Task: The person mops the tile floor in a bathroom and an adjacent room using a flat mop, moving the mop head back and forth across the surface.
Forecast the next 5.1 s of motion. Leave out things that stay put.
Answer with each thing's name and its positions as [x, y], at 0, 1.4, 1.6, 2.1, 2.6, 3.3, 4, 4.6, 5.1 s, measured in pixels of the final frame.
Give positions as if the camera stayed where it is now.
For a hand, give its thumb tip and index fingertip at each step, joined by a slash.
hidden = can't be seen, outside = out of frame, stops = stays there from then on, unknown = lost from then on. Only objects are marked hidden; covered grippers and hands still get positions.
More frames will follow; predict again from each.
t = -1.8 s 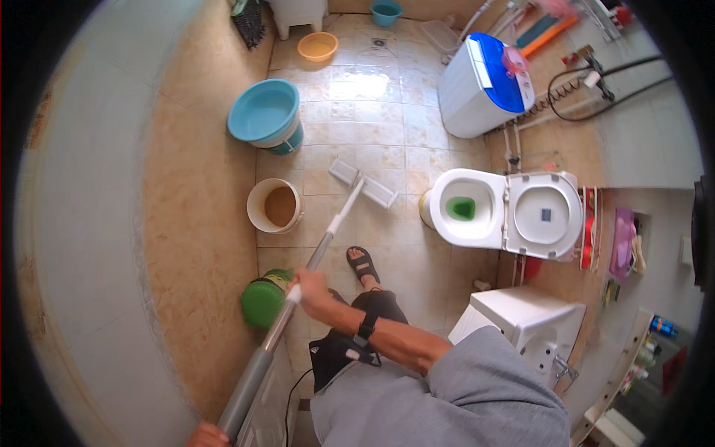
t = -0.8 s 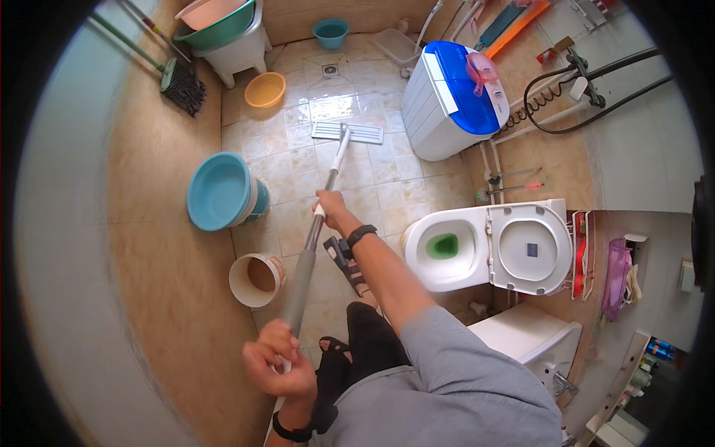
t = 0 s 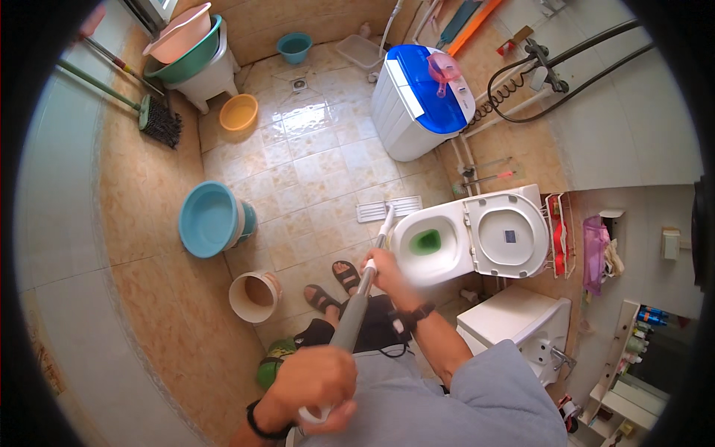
flat mop with gray and white handle: [377, 248] [269, 262] [281, 207] [293, 74] [248, 164] [258, 108] [156, 164] [170, 125] [210, 112]
left hand: [352, 400]/[333, 404] [198, 417]/[202, 420] [202, 343]/[207, 346] [256, 121]/[258, 123] [106, 329]/[118, 328] [216, 177]/[220, 179] [67, 238]/[80, 262] [150, 107]/[145, 120] [93, 152]/[98, 163]
right hand: [364, 253]/[364, 256] [274, 271]/[276, 277] [288, 221]/[288, 224] [293, 107]/[294, 111] [244, 206]/[244, 212] [275, 130]/[276, 135] [191, 190]/[194, 193] [183, 164]/[186, 165] [216, 160]/[218, 163]

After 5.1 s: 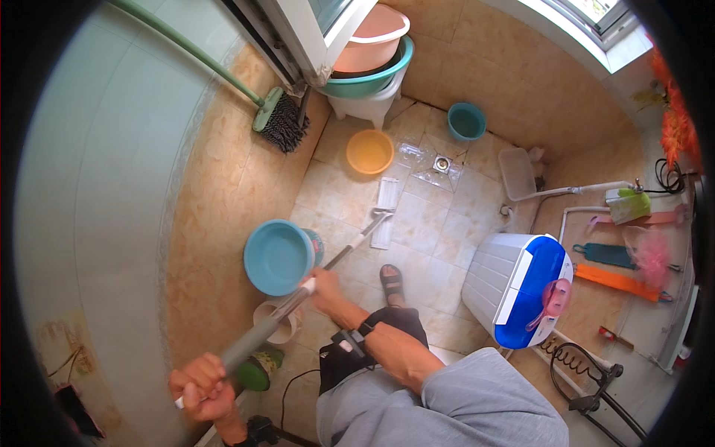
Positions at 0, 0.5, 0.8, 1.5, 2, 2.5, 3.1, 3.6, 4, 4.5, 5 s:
flat mop with gray and white handle: [326, 268] [399, 261] [438, 269] [498, 260] [506, 244] [513, 217] [498, 211] [502, 221] [475, 223] [365, 178] [388, 153]
left hand: [193, 384]/[200, 392] [334, 390]/[325, 395] [348, 422]/[343, 403] [82, 161]/[60, 144] [83, 170]/[63, 145] [84, 164]/[66, 138] [88, 155]/[69, 132] unknown
right hand: [311, 270]/[311, 271] [392, 254]/[393, 252] [432, 260]/[434, 260] [499, 256]/[497, 261] [505, 239]/[503, 243] [510, 209]/[508, 215] [495, 204]/[493, 209] [499, 214]/[497, 220] [473, 212]/[476, 220] [355, 196]/[354, 197] [354, 179]/[352, 181]

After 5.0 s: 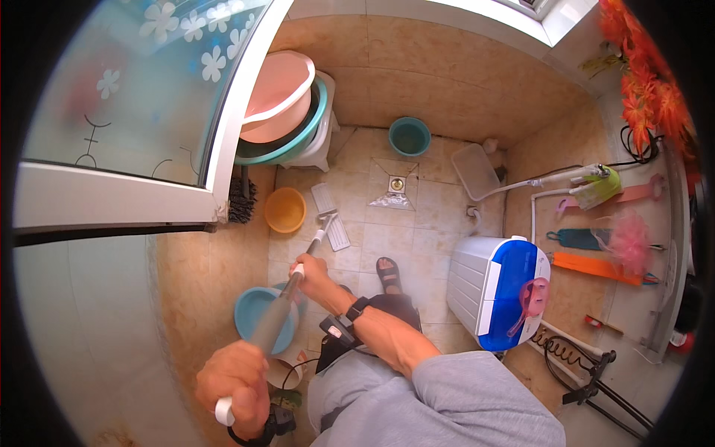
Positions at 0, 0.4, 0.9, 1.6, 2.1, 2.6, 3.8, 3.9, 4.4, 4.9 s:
flat mop with gray and white handle: [306, 257] [334, 252] [330, 215] [352, 259] [402, 311] [406, 263] [411, 237] [412, 239] [407, 264] [381, 255]
left hand: [247, 398]/[249, 391] [260, 389]/[264, 387] [311, 343]/[299, 347] [221, 371]/[228, 376] outside [394, 397]/[386, 405] [419, 361]/[409, 371] [413, 373]/[400, 383] [397, 404]/[374, 403] [350, 435]/[327, 435]
right hand: [298, 259]/[297, 260] [331, 247]/[331, 249] [324, 212]/[325, 215] [336, 255]/[333, 258] [385, 296]/[385, 298] [388, 251]/[386, 254] [395, 232]/[396, 234] [393, 235]/[394, 237] [397, 255]/[397, 259] [370, 247]/[369, 251]

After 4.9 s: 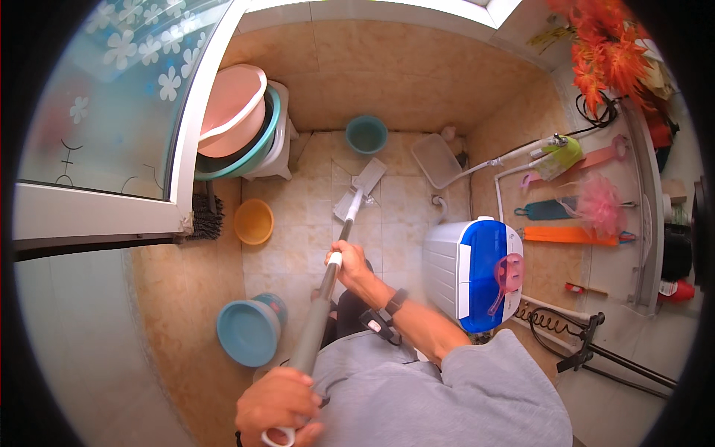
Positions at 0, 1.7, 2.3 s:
flat mop with gray and white handle: [340, 246] [254, 343] [253, 360]
left hand: [327, 423]/[303, 423] outside outside
right hand: [334, 244]/[334, 247] [261, 306]/[266, 309] [257, 327]/[259, 331]

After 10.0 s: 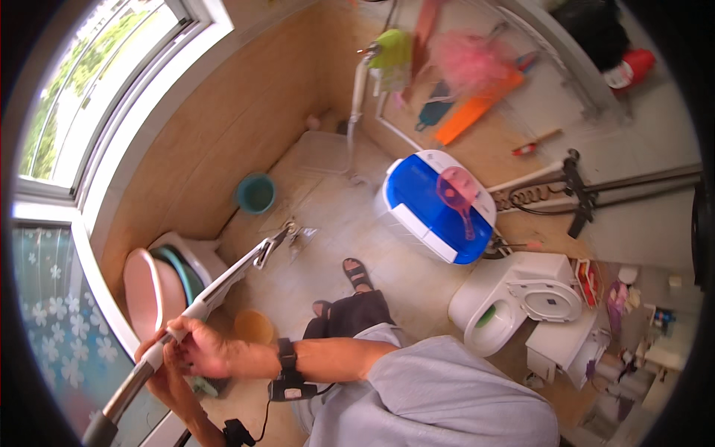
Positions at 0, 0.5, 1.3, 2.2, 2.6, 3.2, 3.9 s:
flat mop with gray and white handle: [190, 315] [141, 297] [119, 230] [135, 213] [192, 234] [208, 270] [208, 270]
left hand: [167, 349]/[158, 341] [123, 303]/[111, 296] [112, 221]/[109, 219] [97, 201]/[97, 206] [127, 180]/[128, 181] [335, 256]/[350, 211] unknown
right hand: [174, 325]/[171, 339] [214, 312]/[221, 329] [423, 270]/[419, 278] [420, 310]/[416, 311] [410, 320]/[411, 320] [432, 306]/[432, 304] [433, 339]/[433, 339]

